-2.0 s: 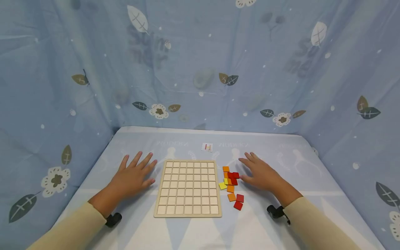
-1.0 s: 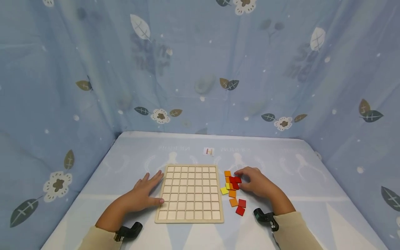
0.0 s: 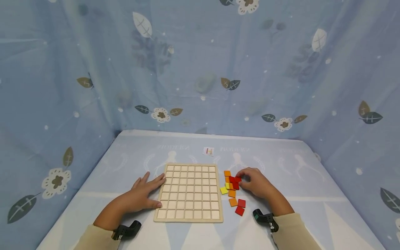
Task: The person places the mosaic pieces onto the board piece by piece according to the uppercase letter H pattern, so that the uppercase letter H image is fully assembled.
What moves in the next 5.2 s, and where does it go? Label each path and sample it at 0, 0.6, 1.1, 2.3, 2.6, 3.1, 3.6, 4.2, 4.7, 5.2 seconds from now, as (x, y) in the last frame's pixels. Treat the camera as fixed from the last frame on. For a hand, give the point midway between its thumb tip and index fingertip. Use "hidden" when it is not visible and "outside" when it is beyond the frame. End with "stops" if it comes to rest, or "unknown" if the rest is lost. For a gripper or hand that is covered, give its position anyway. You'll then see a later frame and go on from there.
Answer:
red square mosaic tile: (238, 179) (238, 177) (231, 174) (194, 169) (187, 169) stops
right hand: (235, 181) (236, 178) (227, 176) (191, 170) (183, 171) (181, 174) (181, 173) (181, 173) (189, 169) (216, 167)

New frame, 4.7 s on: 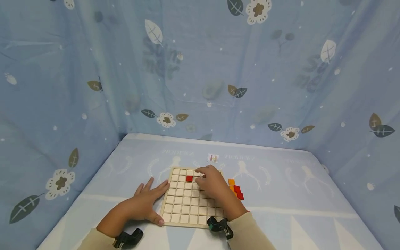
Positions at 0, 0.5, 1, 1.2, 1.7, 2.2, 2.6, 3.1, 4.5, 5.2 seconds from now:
red square mosaic tile: (237, 189) (237, 189) (237, 189) (237, 189) (237, 189) (237, 187) (238, 187) (238, 188) (204, 182) (189, 180)
right hand: (194, 175) (221, 174) (236, 190) (238, 191) (233, 189) (234, 190) (235, 190) (234, 191) (201, 185) (186, 181)

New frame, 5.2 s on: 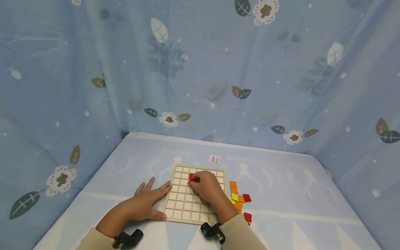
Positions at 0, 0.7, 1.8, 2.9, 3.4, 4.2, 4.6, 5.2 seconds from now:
red square mosaic tile: (248, 217) (248, 217) (248, 217) (248, 217) (247, 217) (248, 216) (247, 208) (242, 198)
right hand: (188, 182) (187, 184) (192, 188) (235, 206) (245, 218) (245, 221) (244, 213) (238, 201)

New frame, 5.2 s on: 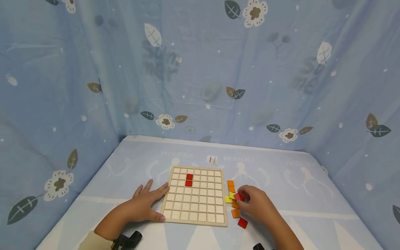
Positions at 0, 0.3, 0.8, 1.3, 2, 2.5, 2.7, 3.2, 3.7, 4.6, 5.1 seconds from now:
red square mosaic tile: (239, 197) (230, 194) (220, 191) (212, 189) (201, 186) (192, 186) (190, 186) (187, 188) stops
right hand: (235, 199) (228, 197) (218, 194) (209, 191) (197, 189) (190, 188) (187, 188) (185, 190) stops

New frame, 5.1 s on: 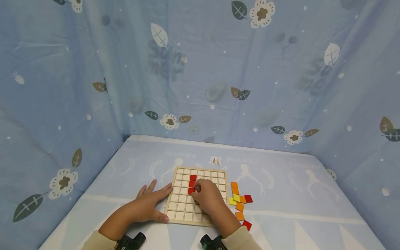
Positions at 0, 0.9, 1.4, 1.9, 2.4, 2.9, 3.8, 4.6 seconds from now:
red square mosaic tile: (248, 199) (248, 199) (248, 199) (248, 199) (249, 198) (249, 198) (248, 196) (237, 191)
right hand: (191, 193) (225, 188) (237, 192) (242, 196) (244, 200) (245, 201) (244, 199) (232, 194)

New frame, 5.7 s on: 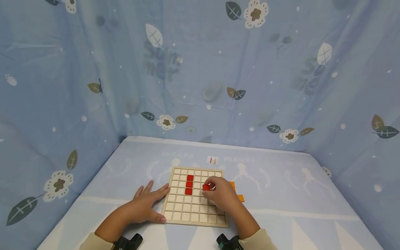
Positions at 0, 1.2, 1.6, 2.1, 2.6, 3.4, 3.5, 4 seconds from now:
red square mosaic tile: (206, 187) (188, 194) (188, 195) (187, 197) stops
right hand: (201, 190) (184, 197) (184, 198) (183, 200) (184, 201) (185, 199) (188, 200) (212, 202)

